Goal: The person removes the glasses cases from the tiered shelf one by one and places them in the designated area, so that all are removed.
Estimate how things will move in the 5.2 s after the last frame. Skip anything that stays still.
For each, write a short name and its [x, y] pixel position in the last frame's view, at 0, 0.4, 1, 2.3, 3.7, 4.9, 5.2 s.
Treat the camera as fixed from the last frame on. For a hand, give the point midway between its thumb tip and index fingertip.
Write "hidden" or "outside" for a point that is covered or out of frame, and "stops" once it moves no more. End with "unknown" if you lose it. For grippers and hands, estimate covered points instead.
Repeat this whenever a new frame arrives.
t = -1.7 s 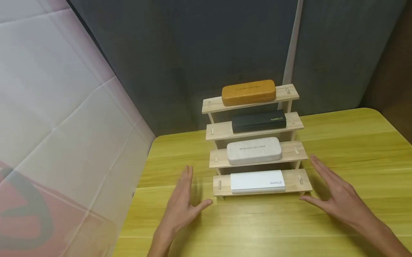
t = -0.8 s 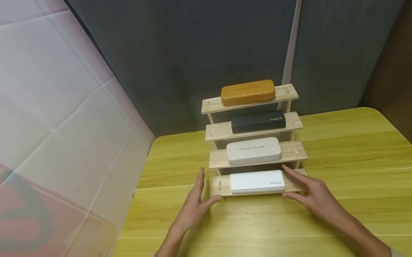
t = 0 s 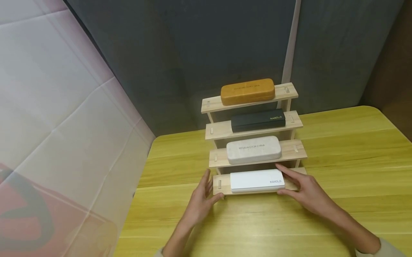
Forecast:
white rectangular glasses case: [257, 181] [257, 181] [257, 181] [258, 180] [275, 166] [322, 138] [329, 132]
right hand: [266, 177] [266, 176] [264, 177] [266, 176] [288, 163] [337, 140] [345, 134]

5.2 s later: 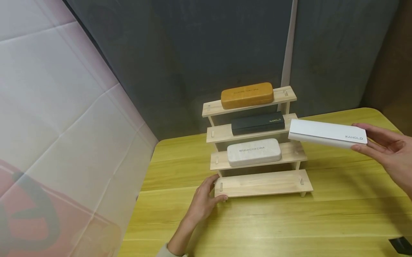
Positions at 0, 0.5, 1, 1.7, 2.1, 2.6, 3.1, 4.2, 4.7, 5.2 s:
white rectangular glasses case: [328, 133] [335, 124] [334, 116] [327, 120] [324, 129] stops
right hand: [343, 135] [349, 124] [346, 116] [334, 120] [329, 125] [332, 124] [338, 119] [335, 126] [336, 126] [339, 125]

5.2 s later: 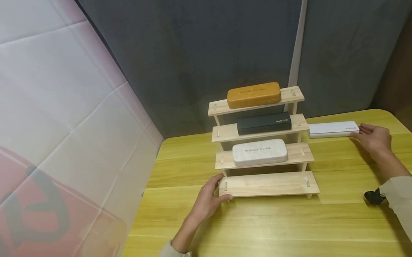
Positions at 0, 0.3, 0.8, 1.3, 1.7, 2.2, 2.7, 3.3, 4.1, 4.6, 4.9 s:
left hand: [219, 184] [219, 184] [219, 184] [210, 176] [205, 166] [208, 160] [211, 157] [215, 157] stops
right hand: [347, 127] [351, 122] [333, 121] [315, 125] [301, 132] [289, 141] [284, 150] [270, 152] [265, 148] stops

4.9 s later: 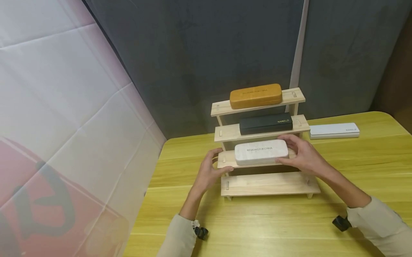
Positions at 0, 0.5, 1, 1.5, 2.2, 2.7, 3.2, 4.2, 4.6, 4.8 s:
off-white rounded glasses case: [261, 152] [261, 152] [262, 152] [261, 152] [264, 153] [276, 152] [290, 151] [320, 150] [332, 149] [337, 148]
right hand: [267, 149] [267, 150] [266, 149] [267, 149] [269, 150] [282, 150] [298, 147] [328, 147] [341, 146] [346, 147]

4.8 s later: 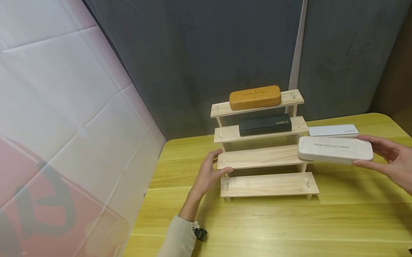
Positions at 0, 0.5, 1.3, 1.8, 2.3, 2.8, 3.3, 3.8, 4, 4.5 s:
right hand: [344, 148] [350, 146] [351, 144] [343, 146] [344, 145] [352, 138] [349, 143] [344, 141] stops

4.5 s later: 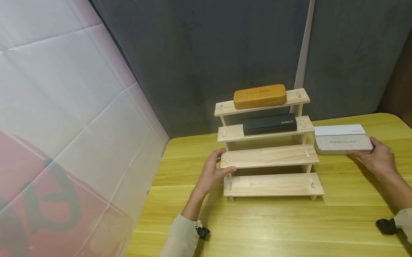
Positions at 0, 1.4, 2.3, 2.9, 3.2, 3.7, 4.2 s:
white rectangular glasses case: [340, 130] [338, 122] stops
off-white rounded glasses case: [344, 144] [342, 134] [344, 132] [346, 135] stops
left hand: [222, 158] [222, 158] [222, 158] [222, 158] [222, 158] [220, 155] [212, 142]
right hand: [348, 144] [350, 133] [350, 132] [346, 124] [331, 117] [303, 116] [288, 121]

